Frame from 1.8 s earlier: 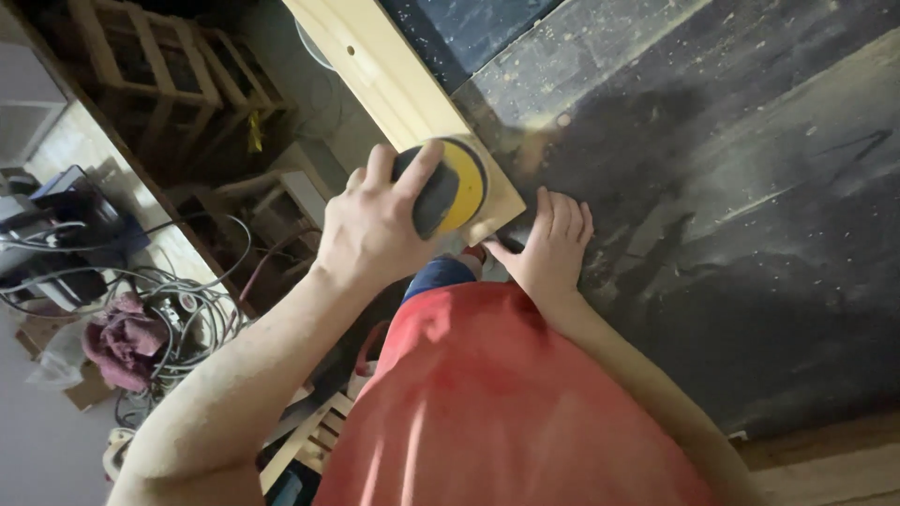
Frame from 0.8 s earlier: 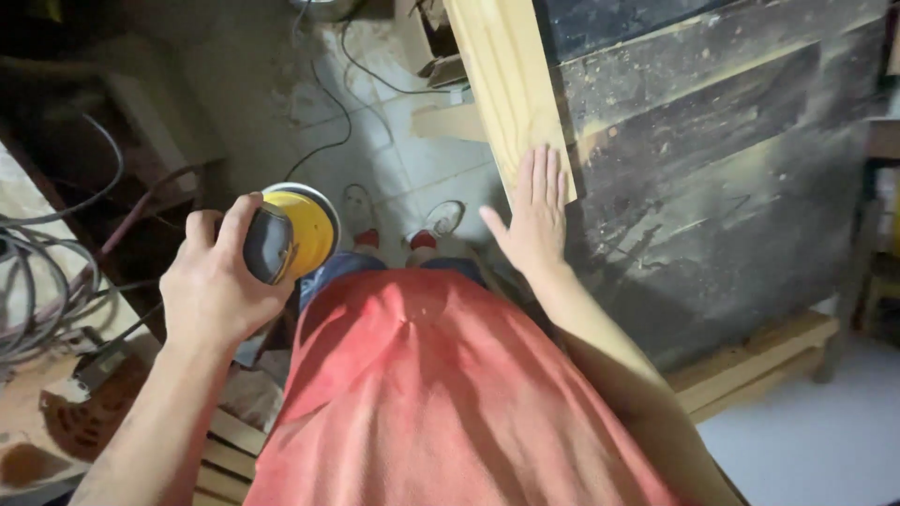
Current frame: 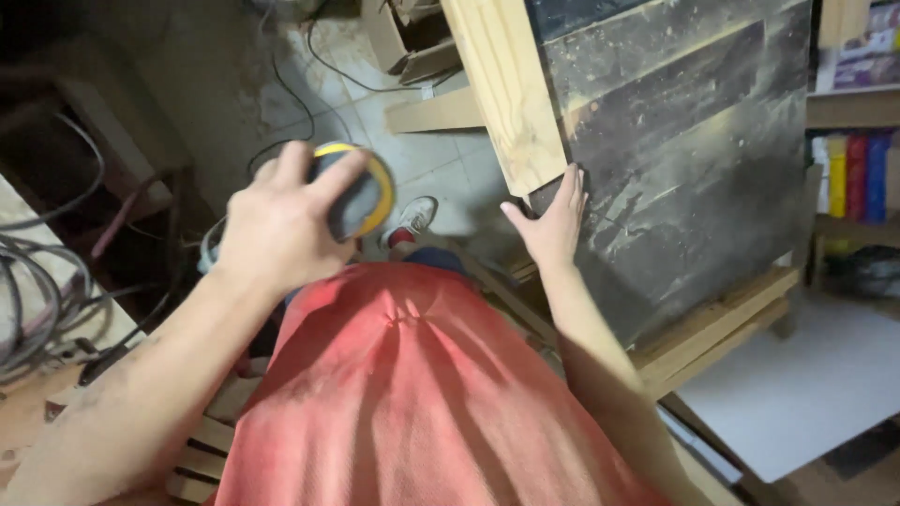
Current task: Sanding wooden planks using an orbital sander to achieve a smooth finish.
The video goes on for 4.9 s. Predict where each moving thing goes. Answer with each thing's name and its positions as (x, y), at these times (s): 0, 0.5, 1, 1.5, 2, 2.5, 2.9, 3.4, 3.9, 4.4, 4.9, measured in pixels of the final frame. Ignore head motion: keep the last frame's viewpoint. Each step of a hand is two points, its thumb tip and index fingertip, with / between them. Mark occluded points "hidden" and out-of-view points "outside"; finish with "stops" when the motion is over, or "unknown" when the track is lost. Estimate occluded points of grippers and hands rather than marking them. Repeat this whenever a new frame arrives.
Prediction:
yellow and black orbital sander: (349, 193) (536, 136) (539, 132) (536, 145) (543, 148) (545, 152) (544, 148) (547, 146) (544, 154) (548, 146) (541, 154)
left hand: (352, 239)/(363, 157) (511, 173)/(574, 105) (520, 158)/(566, 89) (510, 178)/(558, 107) (517, 179)/(564, 112) (520, 185)/(570, 115) (516, 184)/(570, 111) (520, 182)/(576, 110) (516, 187)/(573, 113) (518, 184)/(573, 111) (514, 188)/(566, 117)
right hand: (504, 206)/(572, 166) (488, 196)/(546, 160) (481, 202)/(537, 164) (478, 205)/(534, 167) (485, 203)/(537, 168) (485, 204)/(539, 167) (488, 201)/(536, 167) stops

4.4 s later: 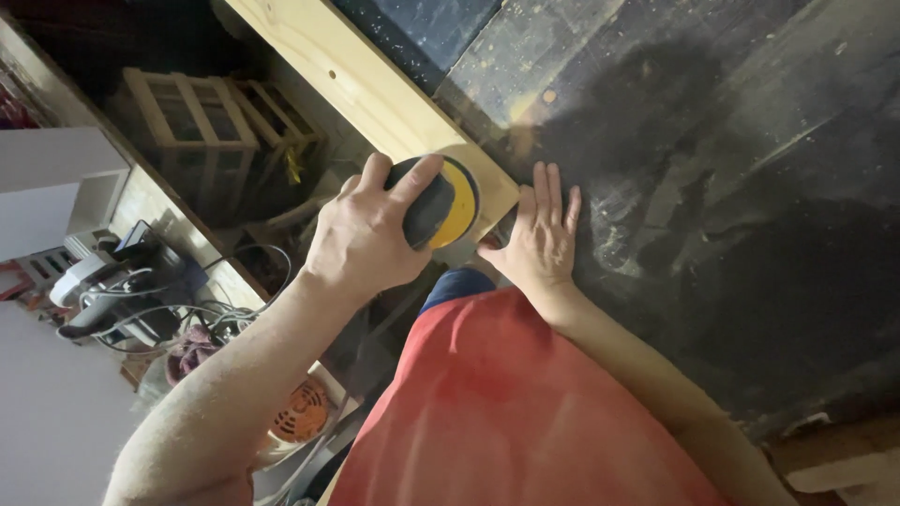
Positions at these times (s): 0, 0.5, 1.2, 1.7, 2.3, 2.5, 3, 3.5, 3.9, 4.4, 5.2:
yellow and black orbital sander: (433, 202) (424, 215) (440, 182) (430, 193) (427, 182) (430, 189) (425, 182) (435, 217) (426, 225) (425, 216) (436, 178)
left hand: (419, 249)/(439, 159) (412, 256)/(432, 170) (426, 233)/(442, 141) (418, 236)/(436, 147) (409, 228)/(428, 139) (411, 236)/(430, 145) (407, 228)/(422, 140) (414, 268)/(436, 192) (404, 276)/(427, 202) (406, 268)/(423, 189) (423, 227)/(423, 137)

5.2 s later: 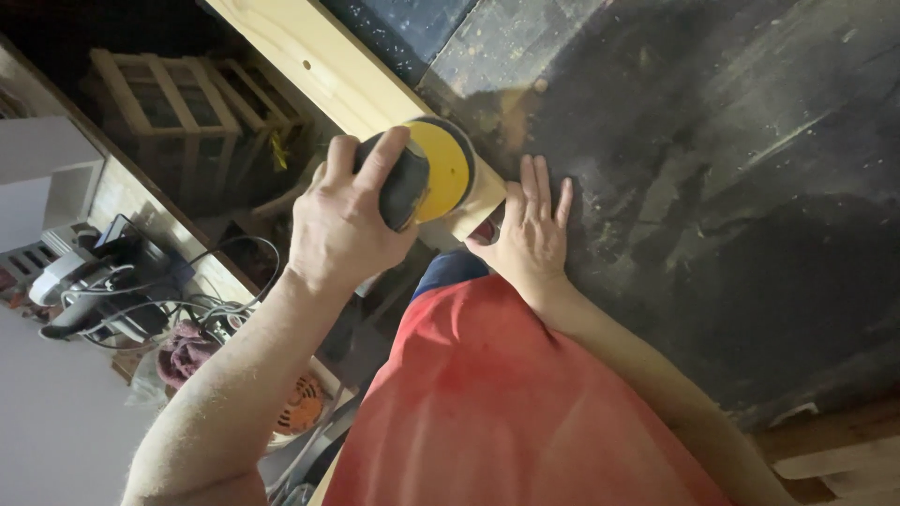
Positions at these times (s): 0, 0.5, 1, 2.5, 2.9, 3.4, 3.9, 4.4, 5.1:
yellow and black orbital sander: (419, 173) (393, 196) (431, 208) (370, 140) (424, 189) (398, 181) (377, 163) (385, 142) (334, 267)
left hand: (408, 224)/(403, 130) (390, 239)/(369, 158) (412, 258)/(413, 176) (367, 176)/(332, 90) (420, 238)/(408, 146) (396, 233)/(372, 139) (379, 191)/(346, 117) (390, 194)/(355, 86) (336, 306)/(308, 247)
right hand: (475, 233)/(508, 185) (473, 231)/(507, 184) (474, 224)/(509, 185) (459, 231)/(504, 182) (464, 226)/(501, 181) (470, 227)/(501, 180) (465, 229)/(505, 178) (468, 223)/(504, 176) (481, 242)/(513, 160)

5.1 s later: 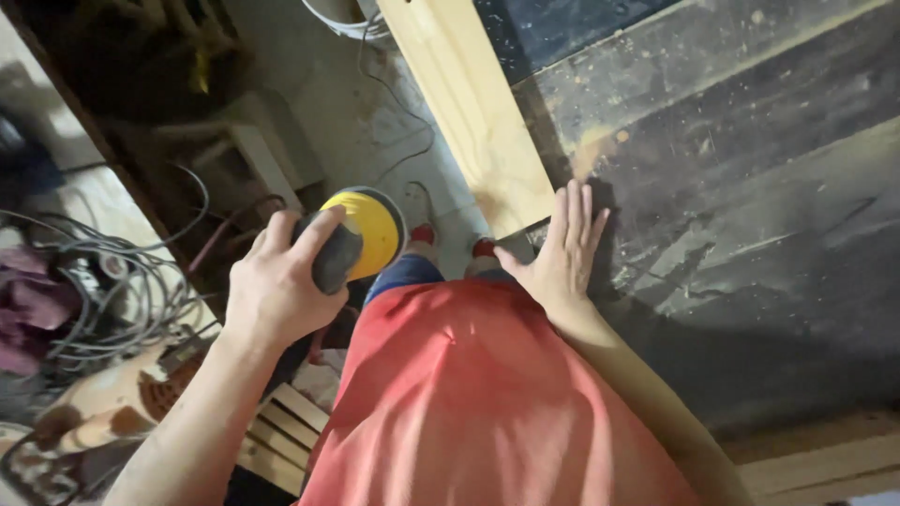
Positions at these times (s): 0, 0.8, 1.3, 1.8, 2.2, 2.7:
yellow and black orbital sander: (354, 239) (387, 212) (547, 205) (509, 197) (487, 198) (494, 192)
left hand: (337, 283)/(338, 209) (377, 268)/(400, 190) (554, 296)/(562, 196) (452, 366)/(522, 218) (457, 279)/(499, 171) (469, 285)/(504, 169)
right hand: (492, 254)/(564, 190) (501, 239)/(574, 167) (549, 268)/(613, 209) (551, 255)/(624, 193) (503, 243)/(582, 186) (508, 238)/(587, 161)

